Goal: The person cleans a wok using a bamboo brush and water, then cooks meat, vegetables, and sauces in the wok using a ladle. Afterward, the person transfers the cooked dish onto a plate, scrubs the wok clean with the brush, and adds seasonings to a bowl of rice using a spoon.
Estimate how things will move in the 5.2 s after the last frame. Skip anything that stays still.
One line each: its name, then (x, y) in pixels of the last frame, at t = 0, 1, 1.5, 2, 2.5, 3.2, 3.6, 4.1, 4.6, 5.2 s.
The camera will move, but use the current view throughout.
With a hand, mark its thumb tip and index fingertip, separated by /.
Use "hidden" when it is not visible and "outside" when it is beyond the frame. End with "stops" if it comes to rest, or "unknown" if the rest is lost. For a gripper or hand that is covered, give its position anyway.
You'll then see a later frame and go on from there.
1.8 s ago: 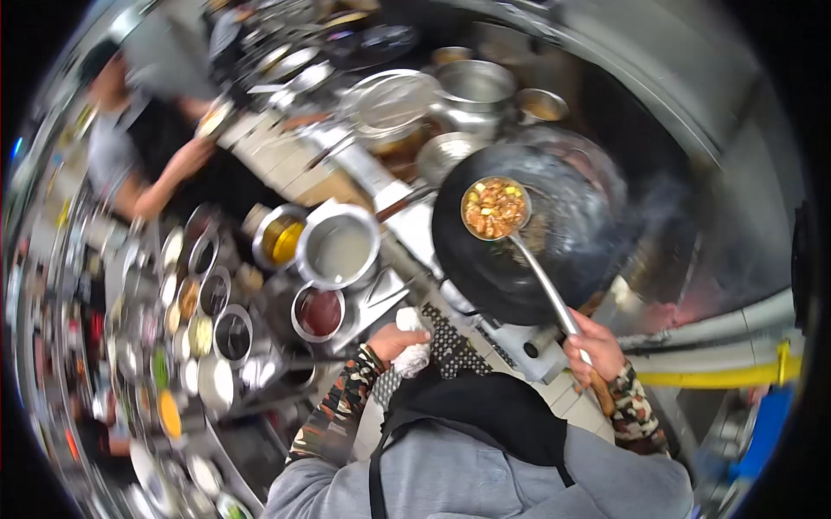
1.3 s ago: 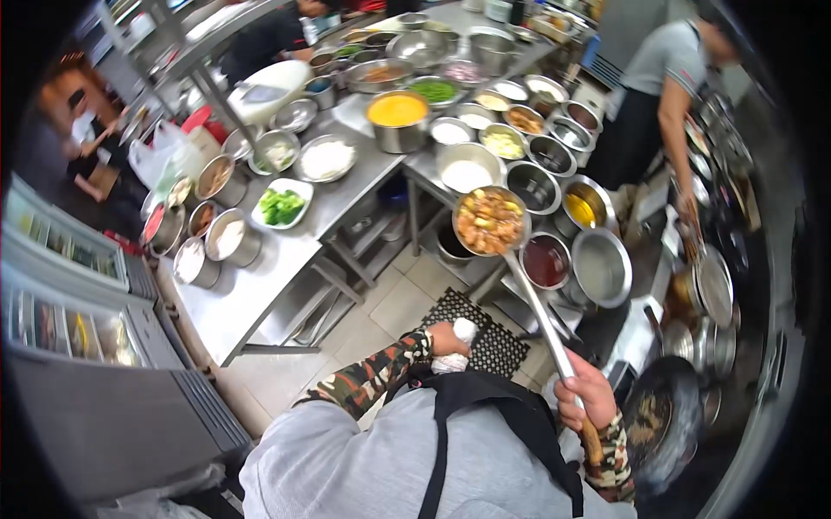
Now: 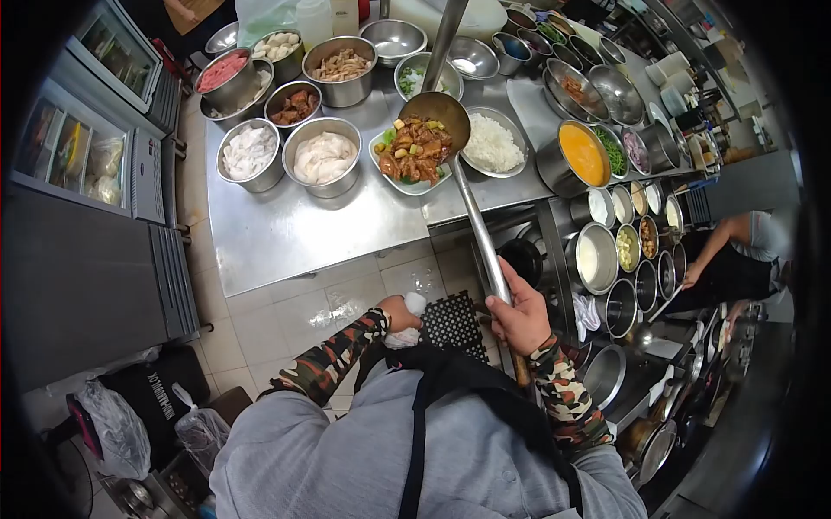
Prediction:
long metal ladle with wooden grip: (469, 201) (475, 211) (468, 219) (482, 223) (478, 225) (460, 222) (475, 219) (498, 238) (590, 481) outside
white cloth: (408, 322) (384, 242) (388, 197) (372, 205) (347, 230) (334, 239) (335, 241) (357, 247) (507, 441) (567, 474)
left hand: (419, 324)/(404, 311) (402, 235)/(386, 231) (395, 187)/(376, 193) (383, 194)/(367, 193) (355, 213)/(347, 210) (342, 227)/(335, 221) (342, 227)/(338, 221) (370, 243)/(362, 232) (521, 438)/(522, 433) (580, 473)/(569, 480)
right hand: (489, 302)/(495, 260) (476, 297)/(487, 262) (469, 304)/(481, 266) (484, 311)/(496, 273) (487, 329)/(497, 286) (481, 321)/(493, 281) (486, 331)/(502, 292) (502, 345)/(511, 302) outside/(560, 512) outside

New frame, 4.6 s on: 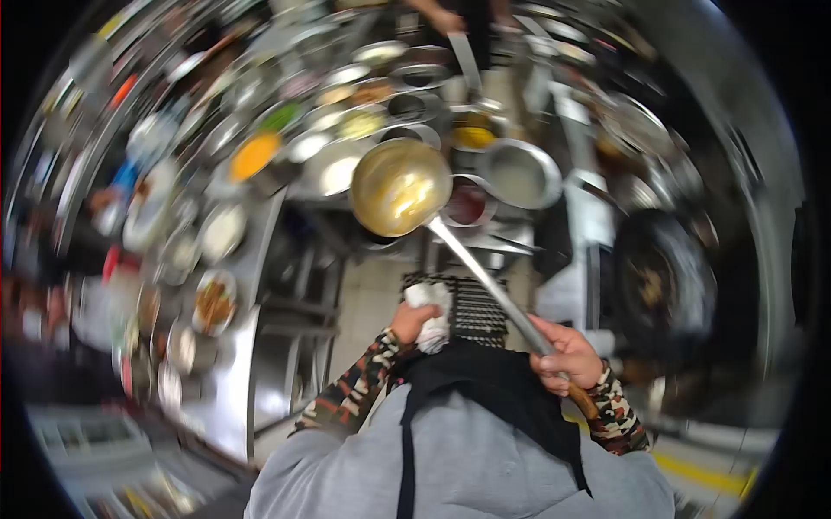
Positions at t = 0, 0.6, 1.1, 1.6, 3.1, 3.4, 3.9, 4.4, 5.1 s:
long metal ladle with wooden grip: (465, 257) (647, 296) (667, 172) (647, 165) (650, 165) (676, 195) (651, 267) (658, 248) (654, 230)
large black wok: (660, 285) (660, 285) (657, 219) (659, 227) (651, 272) stops
white cloth: (430, 315) (551, 252) (617, 265) (605, 253) (560, 174) (588, 196) (632, 252) (637, 225) (637, 204)
bamboo wok brush: hidden (597, 337) (597, 337) (597, 337) (597, 337) (597, 337) (597, 337) (618, 327) (667, 262)
left hand: (430, 302)/(434, 297) (561, 236)/(565, 251) (626, 251)/(614, 260) (617, 252)/(610, 262) (566, 171)/(572, 182) (597, 186)/(603, 204) (643, 242)/(644, 261) (645, 219)/(649, 237) (642, 202)/(648, 214)
right hand: (528, 345)/(508, 301) (622, 348)/(636, 332) (661, 186)/(663, 186) (655, 167)/(654, 171) (660, 171)/(654, 171) (682, 211)/(677, 210) (640, 268)/(632, 272) (613, 324)/(608, 329) (670, 277)/(671, 279)

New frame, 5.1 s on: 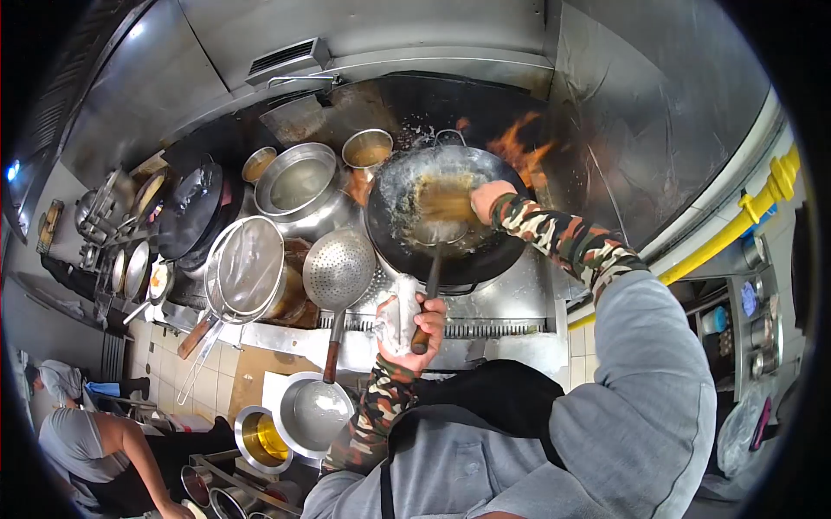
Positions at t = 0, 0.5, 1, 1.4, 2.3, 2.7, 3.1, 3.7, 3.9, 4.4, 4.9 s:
long metal ladle with wooden grip: (435, 270) (438, 246) (407, 271) (335, 272) (333, 300) stops
white cloth: (400, 315) (411, 281) (389, 337) (356, 348) (363, 342) (432, 321) (461, 297) stops
bamboo wok brush: (451, 202) (466, 215) (486, 218) (431, 206) (463, 195) (466, 210) (452, 197) (461, 219) (494, 193) (487, 251) (469, 256)
left hand: (394, 297)/(419, 296) (400, 269)/(431, 275) (396, 348)/(378, 333) (361, 341)/(355, 340) (377, 338)/(366, 331) (420, 302)/(437, 302) (450, 281)/(456, 288) (453, 280)/(458, 291) (451, 279)/(459, 288) (453, 280)/(458, 284) (451, 286)/(452, 289)
right hand: (480, 213)/(481, 209) (485, 239)/(486, 237) (514, 222)/(512, 206) (446, 214)/(445, 201) (479, 204)/(484, 199) (477, 206)/(474, 193) (465, 200)/(477, 191) (487, 213)/(485, 210) (504, 199)/(500, 192) (514, 260)/(493, 240) (487, 250)/(480, 236)

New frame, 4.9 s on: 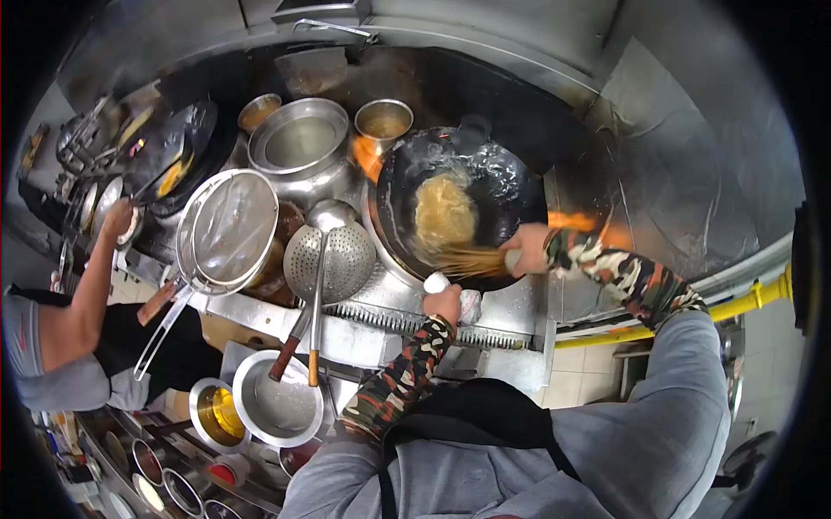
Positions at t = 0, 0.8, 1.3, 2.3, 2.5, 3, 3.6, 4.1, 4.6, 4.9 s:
large black wok: (462, 210) (457, 211) (459, 208) (465, 228) (463, 230) (474, 226) (491, 213) (498, 257) (512, 298) (459, 251)
white cloth: (460, 300) (462, 303) (460, 303) (424, 322) (410, 321) (393, 297) (396, 279) (424, 317) (448, 378) (386, 331)
bamboo wok brush: (480, 262) (459, 227) (492, 241) (563, 241) (559, 188) (562, 219) (552, 259) (537, 285) (540, 259) (549, 266)
left hand: (455, 290)/(455, 293) (458, 286)/(455, 300) (456, 286)/(455, 297) (426, 301)/(422, 313) (415, 305)/(405, 315) (406, 293)/(397, 285) (406, 290)/(396, 254) (385, 345)/(372, 344) (448, 403)/(427, 391) (406, 348)/(393, 347)
right hand: (506, 262)/(499, 245) (497, 237)/(488, 224) (522, 240)/(519, 231) (582, 260)/(580, 250) (582, 218)/(578, 204) (581, 240)/(579, 229) (552, 299)/(562, 280) (524, 313)/(533, 295) (490, 299)/(498, 281) (544, 296)/(553, 275)

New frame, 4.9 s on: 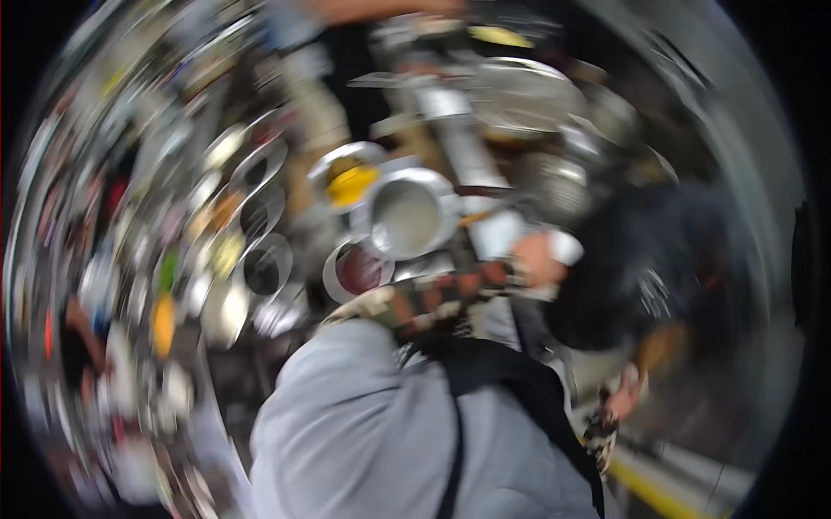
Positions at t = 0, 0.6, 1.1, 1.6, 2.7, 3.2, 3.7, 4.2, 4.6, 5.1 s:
white cloth: (562, 249) (587, 305) (583, 310) (533, 269) (517, 219) stops
bamboo wok brush: (653, 357) (778, 266) (691, 316) (709, 300) (601, 381) hidden hidden hidden hidden hidden
left hand: (560, 271)/(553, 262) (603, 287)/(590, 297) (598, 291)/(586, 300) (562, 268)/(554, 262) (410, 406)/(406, 384) (280, 406)/(277, 398) (195, 413)/(200, 413) (205, 414)/(194, 420) stops
right hand: (632, 368)/(646, 368) (754, 278)/(771, 289) (678, 326)/(682, 325) (681, 310)/(683, 312) (564, 402)/(592, 394) (443, 369)/(455, 330) (234, 340)/(240, 332) (177, 222)/(182, 214) (180, 223)/(186, 219) (198, 220)/(200, 219)

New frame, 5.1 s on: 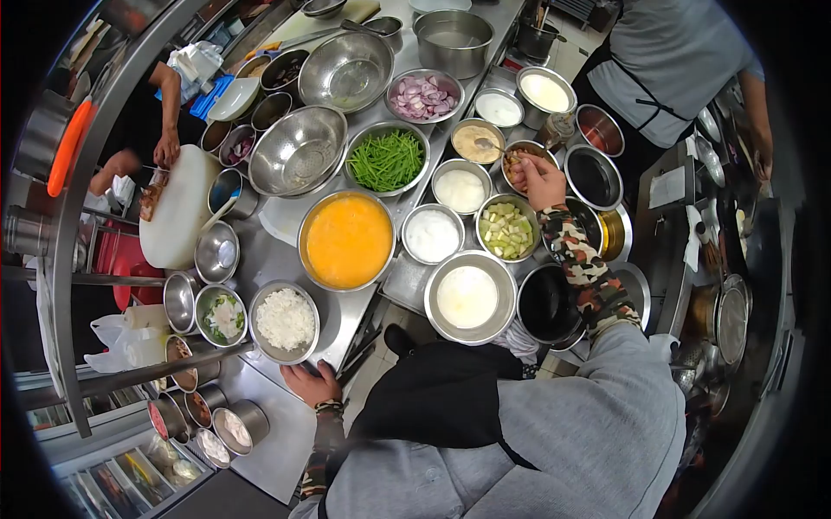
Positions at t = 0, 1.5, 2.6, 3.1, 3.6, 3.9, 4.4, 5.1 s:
small metal spoon: (500, 151) (493, 157) (507, 215) (484, 188) (469, 186) (468, 188) (476, 185) (471, 180)
steel bowl of white rice: (284, 322) (374, 269) (384, 238) (369, 287) (380, 295) (387, 294) (387, 296) (376, 288)
left hand: (320, 363)/(290, 356) (335, 303)/(342, 291) (351, 269)/(359, 260) (335, 322)/(342, 312) (342, 327)/(352, 322) (348, 325)/(357, 319) (350, 330)/(357, 322) (344, 316)/(356, 312)
right hand: (523, 158)/(517, 155) (532, 153)/(520, 153) (537, 220)/(523, 202) (504, 177)/(499, 180) (486, 175)/(481, 178) (483, 180)/(478, 183) (501, 172)/(495, 175) (510, 171)/(500, 169)

